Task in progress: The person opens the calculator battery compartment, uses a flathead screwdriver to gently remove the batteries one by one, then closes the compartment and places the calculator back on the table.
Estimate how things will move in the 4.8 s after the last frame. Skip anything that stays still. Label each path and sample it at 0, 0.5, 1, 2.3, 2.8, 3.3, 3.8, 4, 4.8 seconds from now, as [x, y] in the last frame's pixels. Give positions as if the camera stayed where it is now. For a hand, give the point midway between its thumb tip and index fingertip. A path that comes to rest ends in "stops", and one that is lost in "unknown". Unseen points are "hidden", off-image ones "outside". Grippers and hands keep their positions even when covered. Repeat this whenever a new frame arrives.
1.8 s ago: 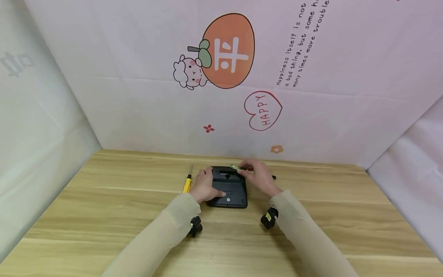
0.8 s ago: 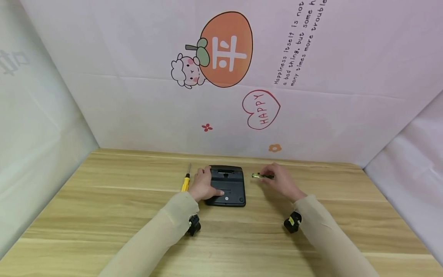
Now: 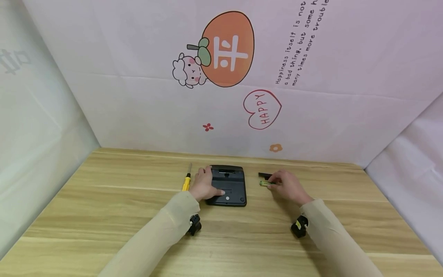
black plastic battery cover: [265, 175] [265, 175] [267, 175] [264, 174] [261, 170] [254, 169] [245, 167] [242, 167] [230, 169]
right hand: [273, 185] [273, 183] [271, 175] [267, 175] [263, 172] [257, 170] [248, 169] [243, 169] [231, 171]

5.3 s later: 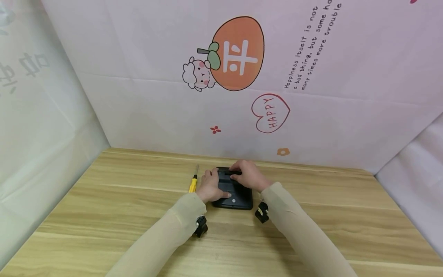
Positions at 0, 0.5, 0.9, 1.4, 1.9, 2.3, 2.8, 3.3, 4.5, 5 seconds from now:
left hand: [228, 181] [228, 181] [228, 181] [228, 181] [228, 181] [228, 181] [225, 182] [225, 182] [229, 169] [238, 174]
right hand: [234, 174] [234, 175] [234, 175] [238, 176] [238, 177] [241, 180] [244, 181] [243, 181] [242, 169] [241, 167]

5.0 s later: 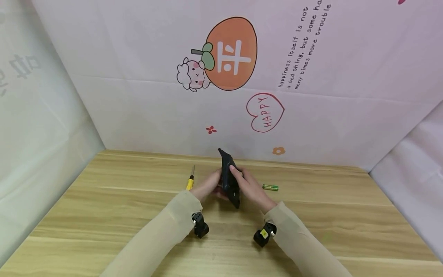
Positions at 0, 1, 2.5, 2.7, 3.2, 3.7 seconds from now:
left hand: [234, 174] [236, 172] [222, 179] [223, 181] [222, 185] [222, 186]
right hand: [237, 166] [240, 161] [249, 174] [249, 176] [248, 180] [248, 182]

